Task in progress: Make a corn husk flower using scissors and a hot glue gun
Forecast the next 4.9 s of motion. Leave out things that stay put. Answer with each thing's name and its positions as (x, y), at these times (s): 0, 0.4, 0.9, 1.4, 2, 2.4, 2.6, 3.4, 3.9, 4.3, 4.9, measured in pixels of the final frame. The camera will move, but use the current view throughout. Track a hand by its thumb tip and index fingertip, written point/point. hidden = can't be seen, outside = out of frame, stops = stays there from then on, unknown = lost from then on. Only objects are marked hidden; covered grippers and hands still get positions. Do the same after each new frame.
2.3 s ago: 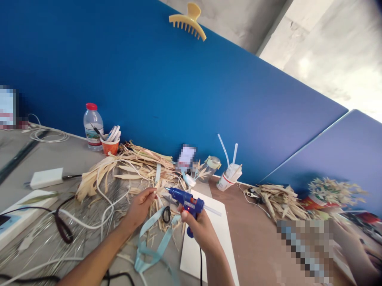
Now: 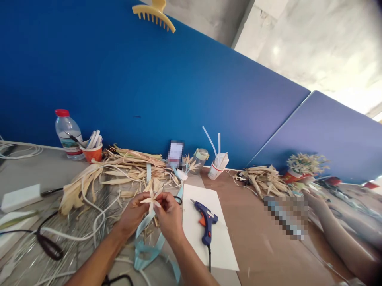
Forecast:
corn husk flower: (152, 199) (153, 202) (153, 202) (155, 203) (155, 203) (155, 194) (156, 193) (158, 197) stops
left hand: (155, 202)/(155, 199) (157, 202)/(156, 204) (157, 203)/(157, 205) (157, 205)/(156, 207) (157, 206)/(155, 205) (155, 204)/(154, 201) (156, 203)/(156, 201) (156, 204)/(157, 206) (157, 203)/(158, 203) stops
right hand: (154, 204)/(156, 200) (155, 203)/(158, 202) (156, 204)/(157, 204) (156, 204)/(161, 204) (156, 205)/(159, 202) (161, 202)/(162, 202) (161, 200)/(163, 200) (161, 201)/(159, 205) (161, 201)/(160, 205) (163, 200)/(161, 202) (162, 202)/(167, 198)

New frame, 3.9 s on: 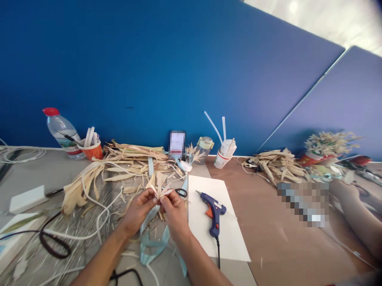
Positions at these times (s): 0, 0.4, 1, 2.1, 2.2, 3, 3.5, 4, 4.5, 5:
corn husk flower: (158, 192) (160, 193) (160, 194) (159, 195) (159, 195) (154, 195) (150, 192) (145, 185) (148, 186) (151, 187)
left hand: (158, 199)/(159, 198) (160, 199)/(159, 197) (159, 199)/(161, 199) (156, 196)/(156, 194) (157, 197)/(157, 194) (156, 198)/(153, 196) (156, 196)/(153, 195) (149, 190)/(149, 190) (152, 193)/(153, 192) (155, 195)/(156, 197)
right hand: (162, 196)/(160, 201) (163, 196)/(162, 198) (162, 197)/(168, 193) (161, 197)/(165, 193) (161, 197)/(165, 193) (160, 201)/(157, 201) (164, 195)/(164, 195) (158, 201)/(155, 196) (154, 204)/(151, 201) (155, 203)/(150, 204)

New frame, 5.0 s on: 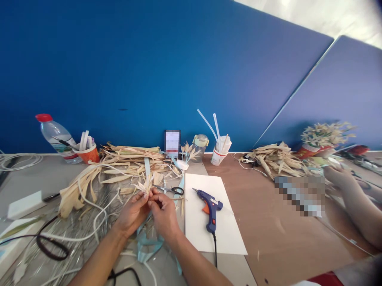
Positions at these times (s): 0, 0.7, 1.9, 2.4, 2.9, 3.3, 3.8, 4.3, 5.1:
corn husk flower: (146, 187) (151, 184) (150, 185) (133, 177) (133, 177) (132, 177) (133, 180) (143, 184) (147, 184)
long light blue ribbon: (150, 241) (150, 241) (150, 241) (144, 247) (145, 247) (149, 213) (165, 218) (168, 213) (161, 231)
left hand: (150, 195)/(151, 196) (152, 194)/(156, 190) (154, 196)/(156, 192) (139, 186)/(138, 187) (139, 185)/(140, 187) (139, 185)/(139, 186) (138, 188)/(139, 191) (147, 194)/(147, 196) (148, 192)/(147, 192)
right hand: (151, 202)/(146, 204) (154, 199)/(150, 200) (152, 198)/(148, 200) (138, 252)/(149, 242) (128, 258)/(146, 250) (151, 212)/(154, 220) (161, 199)/(161, 212) (174, 187)/(166, 187) (167, 195)/(156, 188)

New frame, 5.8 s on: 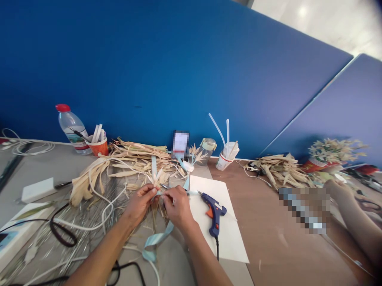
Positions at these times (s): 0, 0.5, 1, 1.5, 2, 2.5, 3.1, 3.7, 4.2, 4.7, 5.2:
blue hot glue gun: (215, 211) (215, 211) (215, 211) (215, 211) (215, 211) (215, 211) (215, 211) (215, 211) (216, 211) (209, 195) (186, 201)
long light blue ribbon: (168, 229) (173, 220) (173, 220) (175, 218) (175, 219) (174, 219) (174, 210) (173, 210) (174, 208) (171, 210) (171, 212)
left hand: (159, 189)/(157, 188) (158, 192)/(156, 184) (159, 194)/(162, 187) (157, 195)/(161, 183) (161, 197)/(163, 190) (161, 197)/(162, 193) (158, 193)/(157, 188) stops
right hand: (165, 196)/(162, 197) (173, 189)/(174, 193) (176, 194)/(174, 195) (179, 192)/(176, 194) (177, 194)/(174, 196) (177, 194)/(175, 196) (195, 181)/(195, 177) unknown

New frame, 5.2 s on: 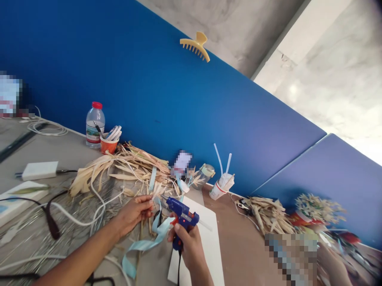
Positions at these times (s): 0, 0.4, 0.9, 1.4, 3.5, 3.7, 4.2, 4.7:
blue hot glue gun: (184, 217) (173, 219) (169, 221) (170, 221) (183, 216) (199, 213) (206, 237) (208, 234)
long light blue ribbon: (162, 228) (160, 233) (157, 235) (158, 234) (162, 230) stops
left hand: (154, 203)/(154, 199) (154, 204)/(154, 199) (155, 204)/(155, 200) (156, 205)/(156, 201) (155, 204)/(153, 202) (156, 205)/(155, 203) (159, 208)/(159, 205) (159, 208)/(160, 205)
right hand: (175, 223)/(170, 221) (169, 227)/(167, 224) (166, 231)/(166, 231) (166, 229)/(165, 227) (181, 219)/(178, 219) (199, 213)/(191, 214) (208, 230)/(206, 241) (209, 236)/(214, 236)

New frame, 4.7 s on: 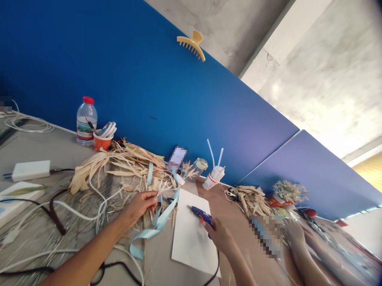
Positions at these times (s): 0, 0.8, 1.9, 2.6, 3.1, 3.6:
corn husk flower: (162, 188) (163, 194) (167, 194) stops
long light blue ribbon: (164, 218) (160, 224) (154, 232) (162, 224) stops
right hand: (204, 220)/(209, 220) (164, 198)/(160, 204) (161, 198)/(161, 205) (166, 200)/(165, 204) (166, 200)/(163, 203) (164, 202)/(163, 207)

